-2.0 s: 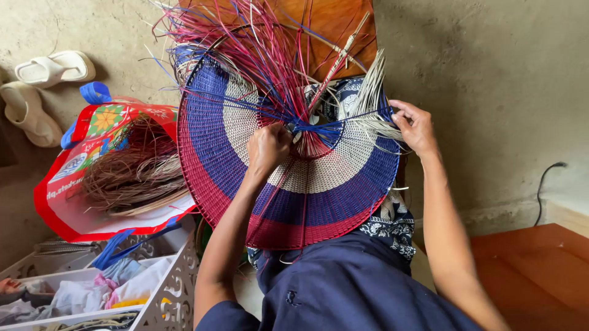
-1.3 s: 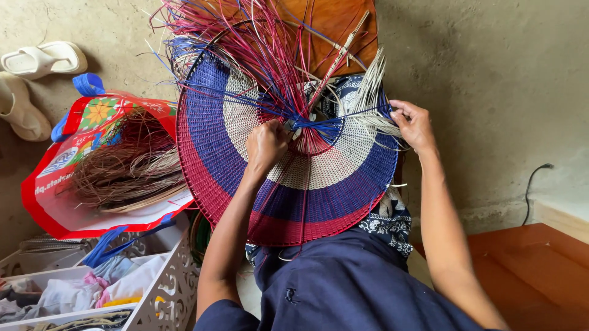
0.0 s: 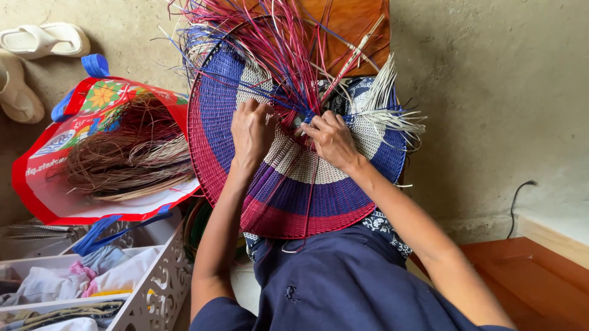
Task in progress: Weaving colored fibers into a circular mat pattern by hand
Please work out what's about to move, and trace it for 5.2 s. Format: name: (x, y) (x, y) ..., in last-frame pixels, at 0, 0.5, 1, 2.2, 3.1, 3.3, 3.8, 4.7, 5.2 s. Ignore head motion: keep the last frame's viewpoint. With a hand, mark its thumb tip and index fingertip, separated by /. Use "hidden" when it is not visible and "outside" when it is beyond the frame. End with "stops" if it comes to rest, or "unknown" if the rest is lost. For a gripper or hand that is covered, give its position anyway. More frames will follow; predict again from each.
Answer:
left hand: (273, 116)/(270, 114) (299, 134)/(301, 128) (303, 132)/(304, 130) (306, 132)/(309, 129) (307, 131)/(309, 128) (307, 132)/(309, 128) (306, 132)/(309, 128) (305, 136)/(304, 132) (299, 128)/(301, 130)
right hand: (313, 132)/(304, 127) (312, 133)/(304, 126) (316, 131)/(308, 125) (315, 133)/(314, 131) (338, 132)/(337, 135) (331, 122)/(329, 122) (319, 132)/(320, 132) (315, 129)/(317, 135) (296, 121)/(303, 126)

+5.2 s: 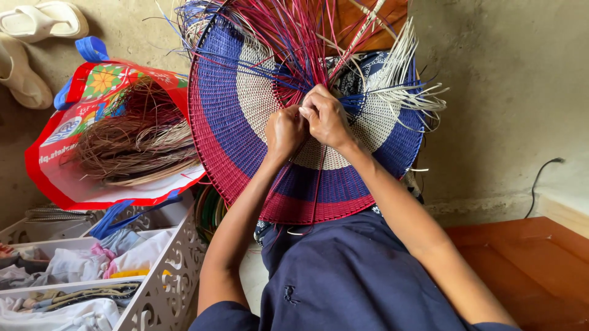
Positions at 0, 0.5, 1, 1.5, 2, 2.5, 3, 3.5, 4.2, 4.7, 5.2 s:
left hand: (302, 114)/(305, 116) (306, 110)/(304, 117) (298, 96)/(300, 101) (302, 83)/(303, 86) (308, 86)/(308, 87) (309, 120)/(315, 117) (311, 114)/(315, 109) (311, 112)/(315, 114) (315, 112)/(316, 118) (316, 109)/(315, 109) (313, 109)/(313, 112)
right hand: (299, 107)/(306, 112) (325, 120)/(319, 114) (321, 113)/(322, 114) (312, 117)/(311, 118) (323, 115)/(319, 119) (327, 114)/(325, 112) (324, 116)/(325, 117) (315, 109)/(315, 110) (326, 114)/(330, 97) (323, 114)/(322, 104) (324, 115)/(325, 110)

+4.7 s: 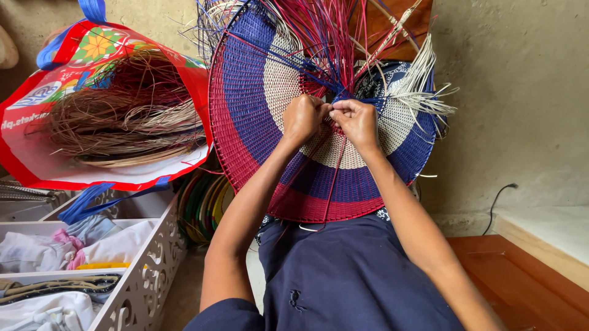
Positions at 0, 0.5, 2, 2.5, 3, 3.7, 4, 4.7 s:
right hand: (333, 115)/(333, 106) (332, 117)/(333, 112) (334, 114)/(335, 112) (334, 113)/(335, 112) (334, 111)/(334, 109) (329, 108)/(321, 97) (331, 101)/(328, 100) (323, 88)/(321, 86)

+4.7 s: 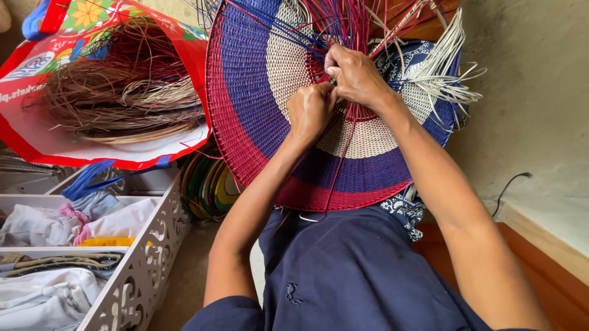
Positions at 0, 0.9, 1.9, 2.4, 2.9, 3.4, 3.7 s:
round red, blue and cream woven mat: (331, 95) (333, 99) (335, 96) (348, 95) (337, 94) (322, 95) (322, 96)
left hand: (334, 92)/(329, 97) (329, 84)/(323, 87) (324, 81)/(320, 84) (367, 60)/(364, 51) (379, 81)/(368, 86) (370, 92)/(364, 95) (373, 93)/(370, 93)
right hand: (335, 71)/(333, 69) (402, 139)/(401, 138) (407, 149)/(406, 149) (409, 153)/(409, 153) (423, 148)/(427, 143) (413, 144)/(423, 145) (398, 151)/(406, 152)

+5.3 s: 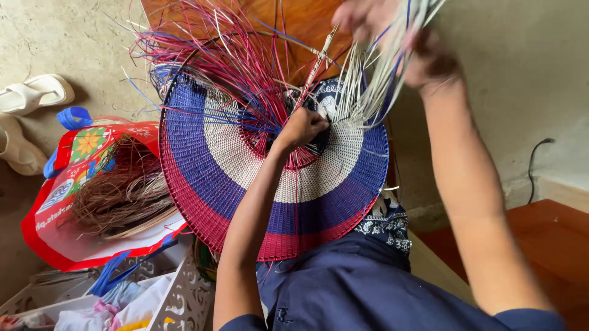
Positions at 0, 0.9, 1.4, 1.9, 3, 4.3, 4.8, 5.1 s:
left hand: (324, 129)/(321, 134) (326, 132)/(326, 133) (326, 129)/(325, 132) (321, 127)/(321, 133) (327, 123)/(321, 107) (324, 124)/(325, 119) stops
right hand: (402, 60)/(389, 51) (323, 99)/(332, 100) (333, 112)/(338, 110) (320, 122)/(326, 116) (332, 112)/(335, 111) (324, 98)/(331, 97) (324, 127)/(330, 122) (323, 99)/(333, 106)

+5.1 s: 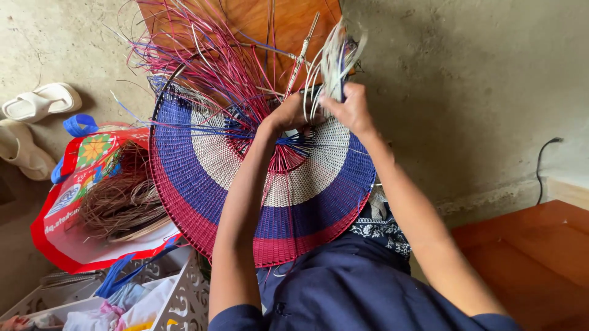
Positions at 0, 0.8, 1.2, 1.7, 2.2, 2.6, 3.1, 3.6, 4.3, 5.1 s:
right hand: (318, 99)/(329, 106) (326, 106)/(332, 103) (329, 122)/(332, 118) (324, 109)/(333, 102) (322, 117)/(328, 115) (330, 115)/(335, 113) (326, 47)/(329, 47) outside (334, 126)/(338, 116) (325, 115)/(337, 115)

